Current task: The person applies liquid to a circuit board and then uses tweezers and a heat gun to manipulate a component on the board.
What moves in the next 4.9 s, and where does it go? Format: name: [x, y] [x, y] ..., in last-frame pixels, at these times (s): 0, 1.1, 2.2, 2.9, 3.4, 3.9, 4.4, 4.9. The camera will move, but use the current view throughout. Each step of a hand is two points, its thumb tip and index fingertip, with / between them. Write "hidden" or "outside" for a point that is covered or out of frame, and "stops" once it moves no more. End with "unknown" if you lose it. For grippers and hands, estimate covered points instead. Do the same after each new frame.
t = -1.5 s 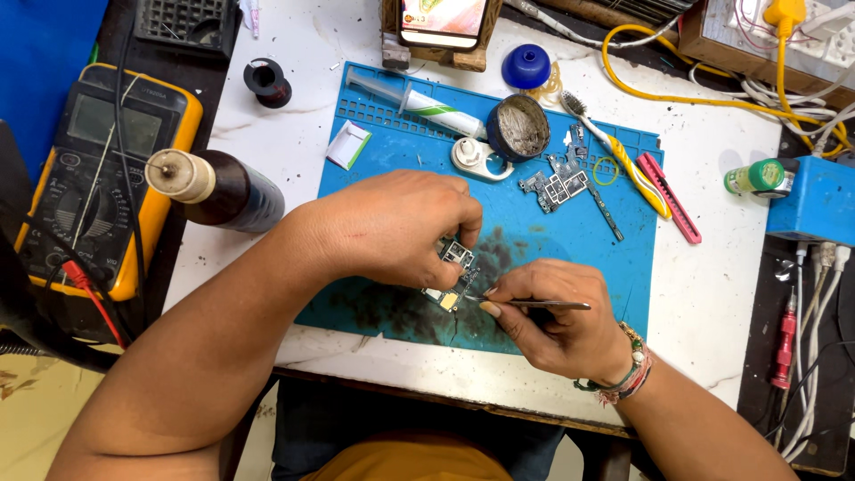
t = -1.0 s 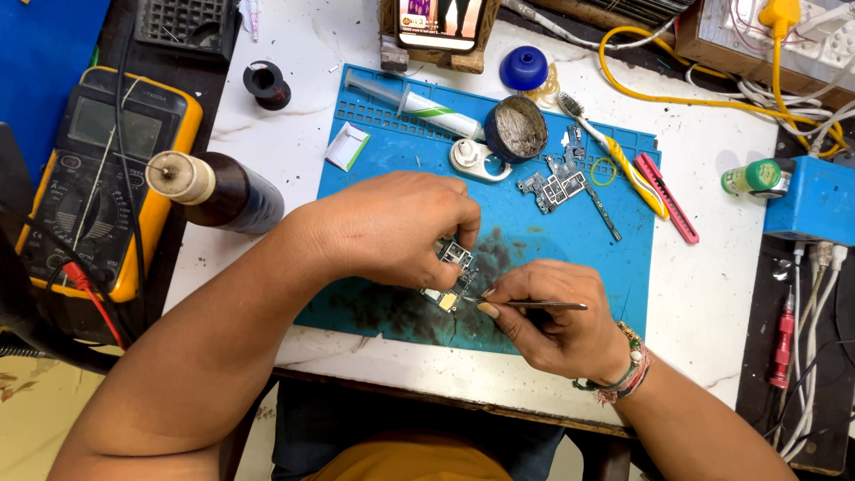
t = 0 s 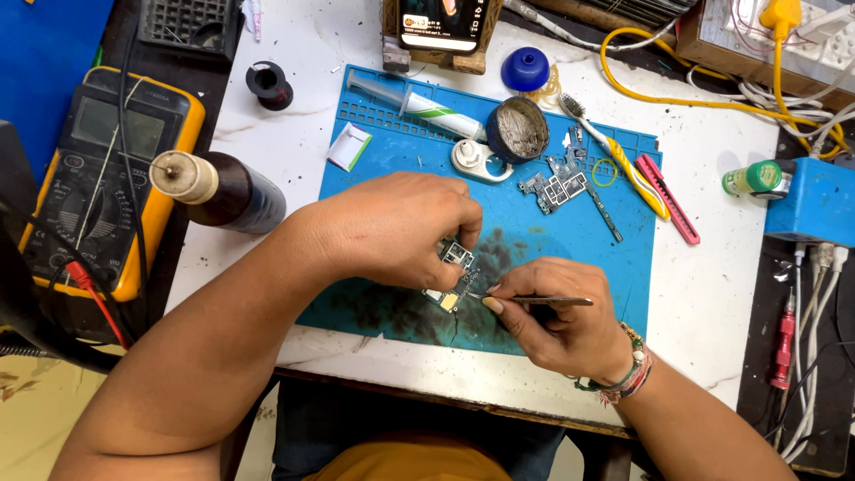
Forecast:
metal tweezers: [533, 301] [596, 250] [594, 258] [602, 250] stops
left hand: [449, 277]/[456, 249] [497, 256]/[491, 250] [493, 228]/[486, 218] [510, 242]/[502, 223] [514, 250]/[502, 227] [512, 249]/[502, 228] [515, 249]/[501, 230] [499, 271]/[504, 222]
right hand: [492, 303]/[501, 295] [561, 251]/[563, 244] [553, 249]/[552, 231] [575, 246]/[576, 225] [568, 248]/[569, 230] [564, 249]/[567, 229] [564, 248]/[565, 230] [574, 245]/[573, 229]

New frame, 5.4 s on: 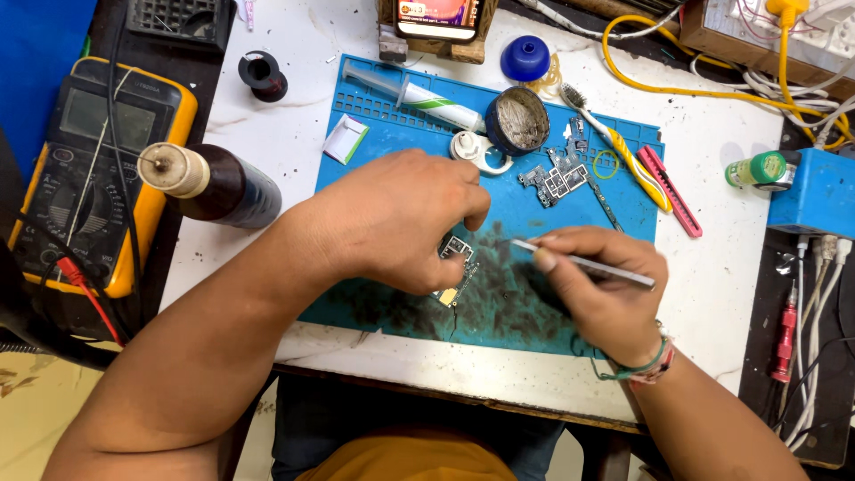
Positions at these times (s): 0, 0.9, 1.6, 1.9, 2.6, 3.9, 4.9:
metal tweezers: [584, 262] [545, 294] [543, 291] [541, 290] [538, 282] [541, 289] [542, 289]
right hand: [546, 256]/[549, 244] [509, 291]/[508, 282] [506, 290]/[507, 278] [505, 288]/[505, 275] [503, 282]/[505, 269] [509, 289]/[507, 277] [510, 288]/[508, 277]

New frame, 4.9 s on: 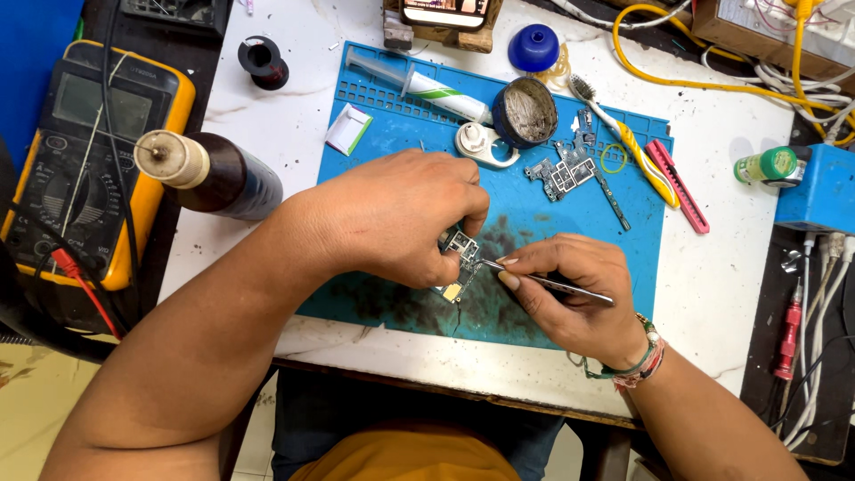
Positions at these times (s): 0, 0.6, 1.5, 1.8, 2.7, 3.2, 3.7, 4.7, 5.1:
metal tweezers: [546, 282] [546, 281] [547, 282] [546, 282] [552, 281] [597, 256] [553, 278] [582, 276] [559, 292]
small square circuit board: [457, 265] [457, 264] [457, 265] [456, 265] [456, 265] [451, 272] [453, 268] [462, 299] [462, 299]
left hand: [445, 266]/[460, 234] [443, 266]/[463, 234] [444, 268]/[464, 233] [443, 267]/[464, 232] [445, 264]/[461, 235] [468, 215]/[470, 205] [470, 277]/[446, 232] [9, 320]/outside outside
right hand: [514, 280]/[512, 269] [512, 280]/[510, 269] [511, 280]/[509, 269] [510, 280]/[510, 269] [514, 276]/[516, 265] [561, 248]/[565, 231] [503, 300]/[513, 253] [538, 262]/[544, 234] [523, 271]/[515, 250]

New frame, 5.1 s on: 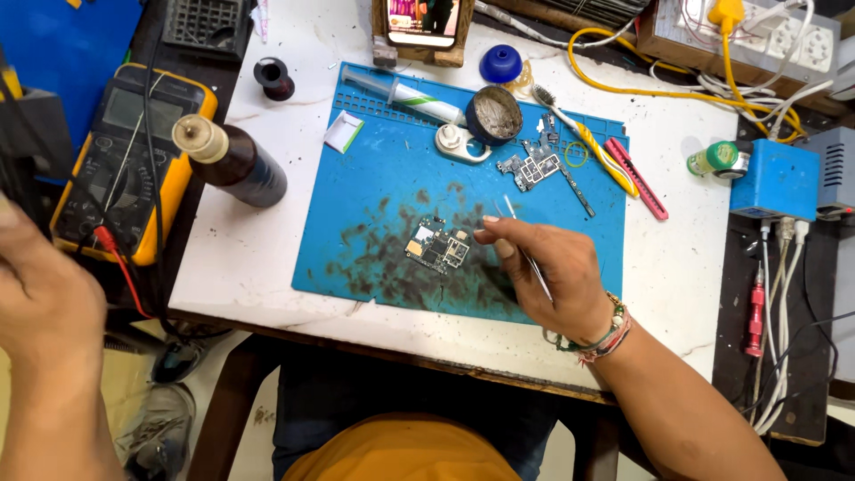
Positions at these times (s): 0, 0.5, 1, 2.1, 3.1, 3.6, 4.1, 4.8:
metal tweezers: [530, 257] [489, 348] [533, 282] [555, 260] [512, 288] [507, 298] stops
black and yellow heat gun: [11, 180] [367, 240] [517, 268] [370, 205] [374, 195] [376, 201] [376, 203] [389, 205]
left hand: [9, 205]/[57, 229] [312, 330]/[282, 280] [476, 431]/[471, 394] [407, 171]/[386, 194] [415, 165]/[392, 194] [414, 171]/[389, 197] [418, 180]/[396, 208] [439, 181]/[414, 206]
right hand: [498, 241]/[489, 221] [457, 337]/[458, 344] [498, 292]/[490, 284] [523, 246]/[533, 218] [492, 285]/[499, 264] [482, 290]/[489, 276] stops

